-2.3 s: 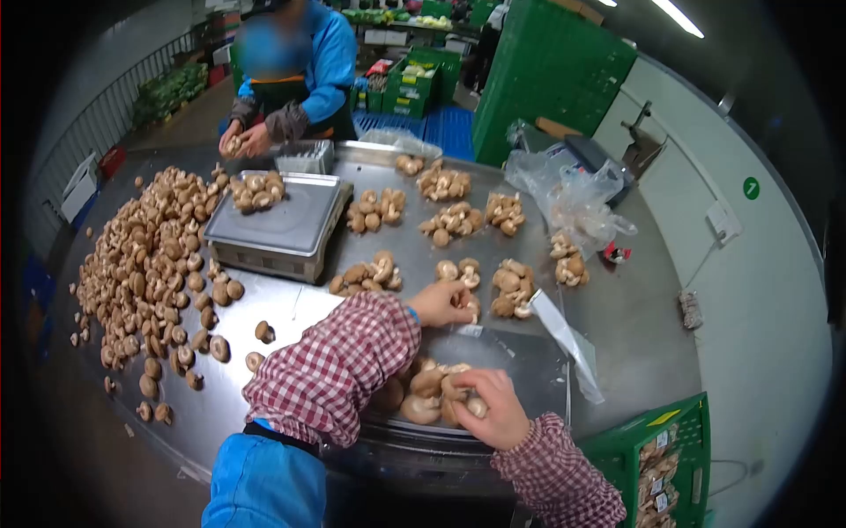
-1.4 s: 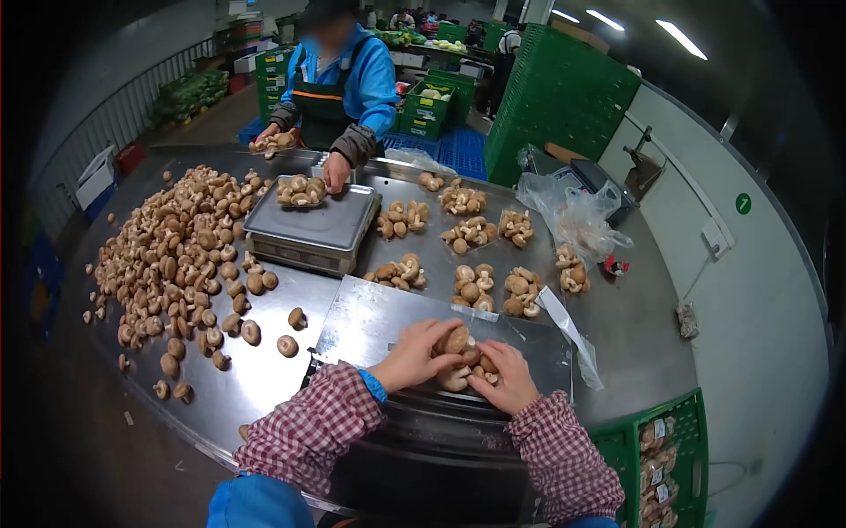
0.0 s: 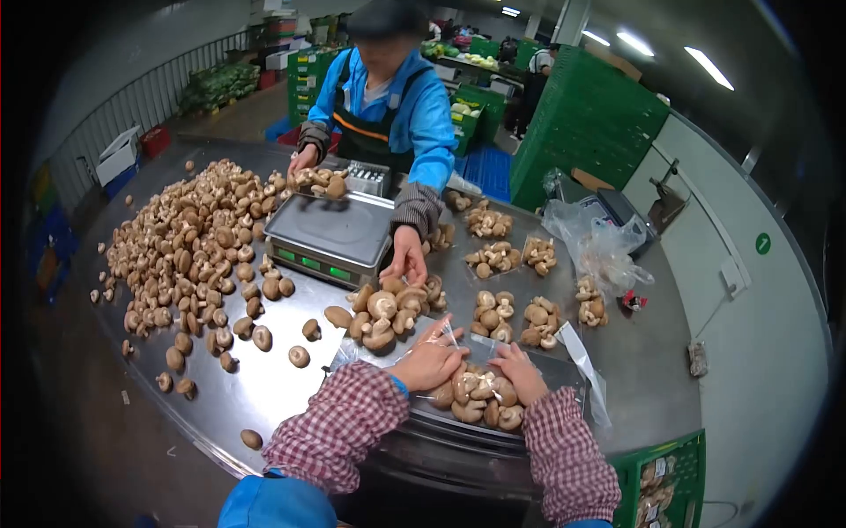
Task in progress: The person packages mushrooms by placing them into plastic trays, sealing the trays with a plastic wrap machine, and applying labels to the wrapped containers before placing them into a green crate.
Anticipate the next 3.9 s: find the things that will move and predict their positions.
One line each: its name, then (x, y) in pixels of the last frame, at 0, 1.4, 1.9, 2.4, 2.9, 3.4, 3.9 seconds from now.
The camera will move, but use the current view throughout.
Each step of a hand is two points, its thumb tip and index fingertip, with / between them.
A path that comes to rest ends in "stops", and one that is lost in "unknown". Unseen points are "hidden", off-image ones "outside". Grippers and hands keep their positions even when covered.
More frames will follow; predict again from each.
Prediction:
clear tray of mushrooms: (478, 393) outside outside (665, 473) hidden hidden hidden
clear tray of mushrooms: (385, 314) (385, 314) (385, 314) (437, 333) (477, 398) stops
left hand: (457, 351)/(467, 338) outside (478, 487)/(480, 446) (430, 360)/(435, 313) (391, 426)/(373, 404) (317, 479)/(312, 498) (446, 352)/(456, 355)
right hand: (526, 352)/(517, 346) outside outside/(607, 525) (676, 449)/(673, 450) (548, 464)/(560, 463) (561, 512)/(569, 525) (510, 374)/(499, 372)

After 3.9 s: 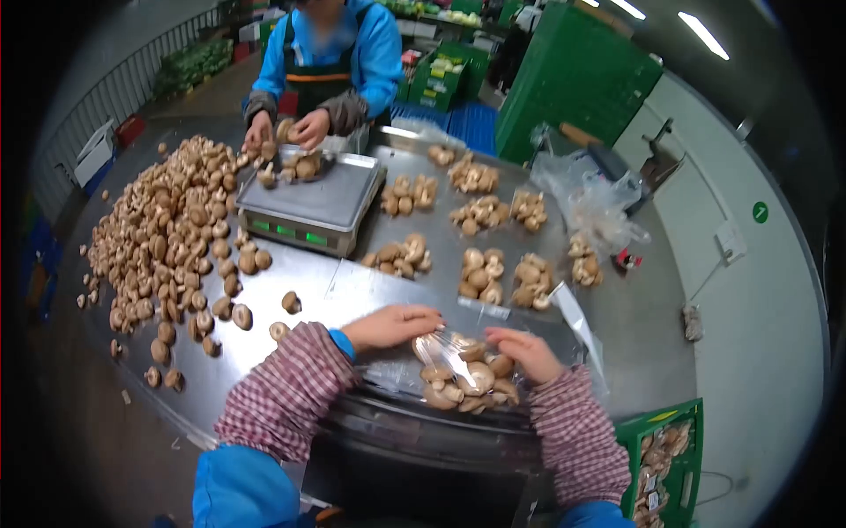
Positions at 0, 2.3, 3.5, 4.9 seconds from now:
clear tray of mushrooms: (465, 372) (655, 450) hidden hidden
clear tray of mushrooms: (291, 166) (291, 166) (451, 344) (457, 367)
left hand: (430, 321)/(443, 323) (527, 448)/(539, 437) (421, 375)/(443, 313) (435, 320)/(442, 330)
right hand: (502, 342)/(491, 340) (684, 461)/(679, 460) (447, 332)/(453, 305) (514, 339)/(499, 338)

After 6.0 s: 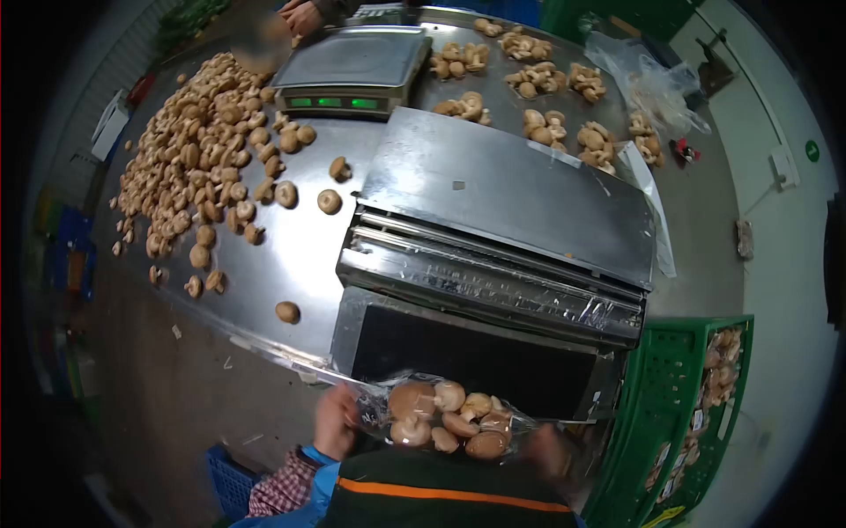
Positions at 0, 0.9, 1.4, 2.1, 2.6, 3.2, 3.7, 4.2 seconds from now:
clear tray of mushrooms: (449, 418) (708, 403) hidden hidden hidden hidden hidden hidden
clear tray of mushrooms: (461, 110) (461, 110) (455, 116) (486, 81) (541, 208) (543, 205) (543, 205) (538, 231)
left hand: (355, 382)/(358, 395) (647, 322)/(661, 315) (432, 111)/(412, 106) (445, 79)/(436, 62) (497, 196)/(495, 167) (427, 275)/(408, 280) (510, 111)/(519, 118) (503, 171)/(491, 214)
right hand: (523, 435)/(525, 434) (715, 433)/(712, 427) (622, 130)/(613, 125) (530, 101)/(530, 89) (583, 253)/(588, 241) (604, 319)/(607, 332) (641, 146)/(633, 137) (608, 204)/(577, 218)

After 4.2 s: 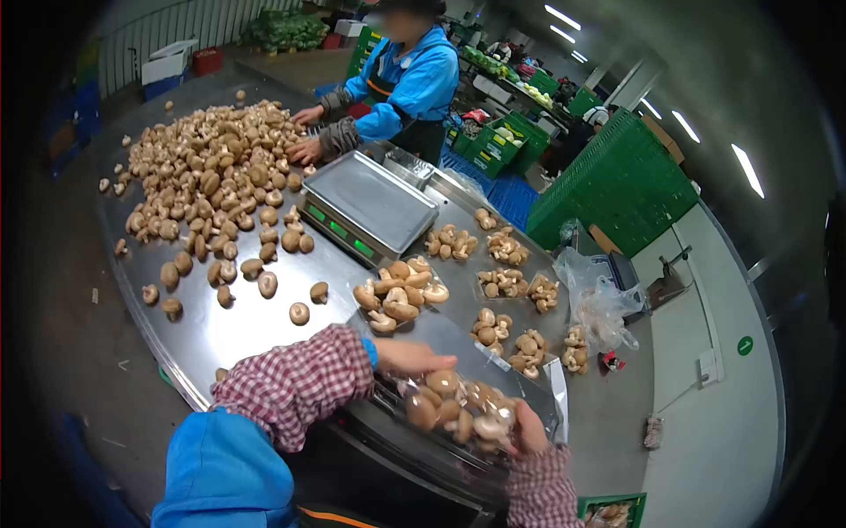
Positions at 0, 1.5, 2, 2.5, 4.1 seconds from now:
clear tray of mushrooms: (460, 411) hidden outside hidden hidden
clear tray of mushrooms: (400, 293) (400, 293) (397, 270) (476, 377) (463, 399)

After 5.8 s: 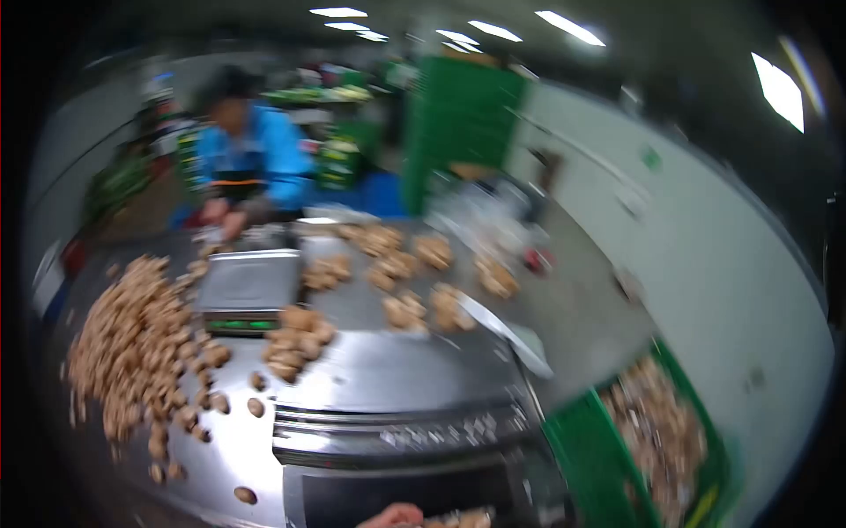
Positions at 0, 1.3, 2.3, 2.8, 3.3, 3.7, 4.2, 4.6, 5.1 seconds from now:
clear tray of mushrooms: (297, 341) (408, 372) (370, 381) (394, 387) (393, 469) (403, 491) outside outside outside

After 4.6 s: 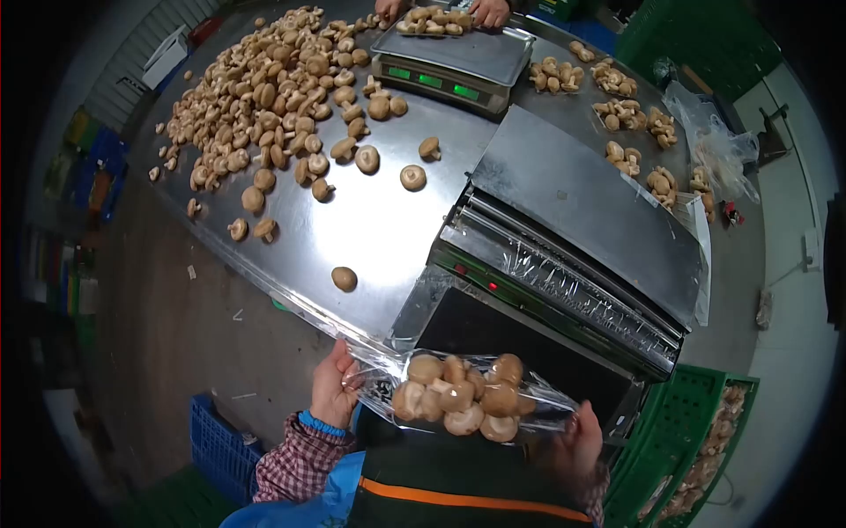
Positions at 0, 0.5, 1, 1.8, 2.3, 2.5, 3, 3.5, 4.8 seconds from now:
clear tray of mushrooms: (463, 393) (487, 455) (739, 493) hidden hidden hidden hidden hidden hidden
clear tray of mushrooms: (434, 21) (434, 21) (434, 21) (434, 21) (569, 191) (605, 247) (590, 233) (597, 234) (583, 240)
left hand: (336, 337)/(342, 349) (494, 437)/(503, 422) (646, 491)/(683, 463) (566, 158)/(570, 95) (577, 188)/(581, 130) (598, 243)/(642, 207) (593, 249)/(621, 182) (622, 260)/(642, 205) (607, 170)/(605, 177)
right hand: (582, 404)/(575, 419) (522, 445)/(510, 431) (740, 504)/(747, 481) (779, 346)/(791, 332) (585, 154)/(594, 132) (635, 231)/(658, 217) (674, 280)/(679, 266) (653, 238)/(660, 219) (648, 216)/(639, 205)

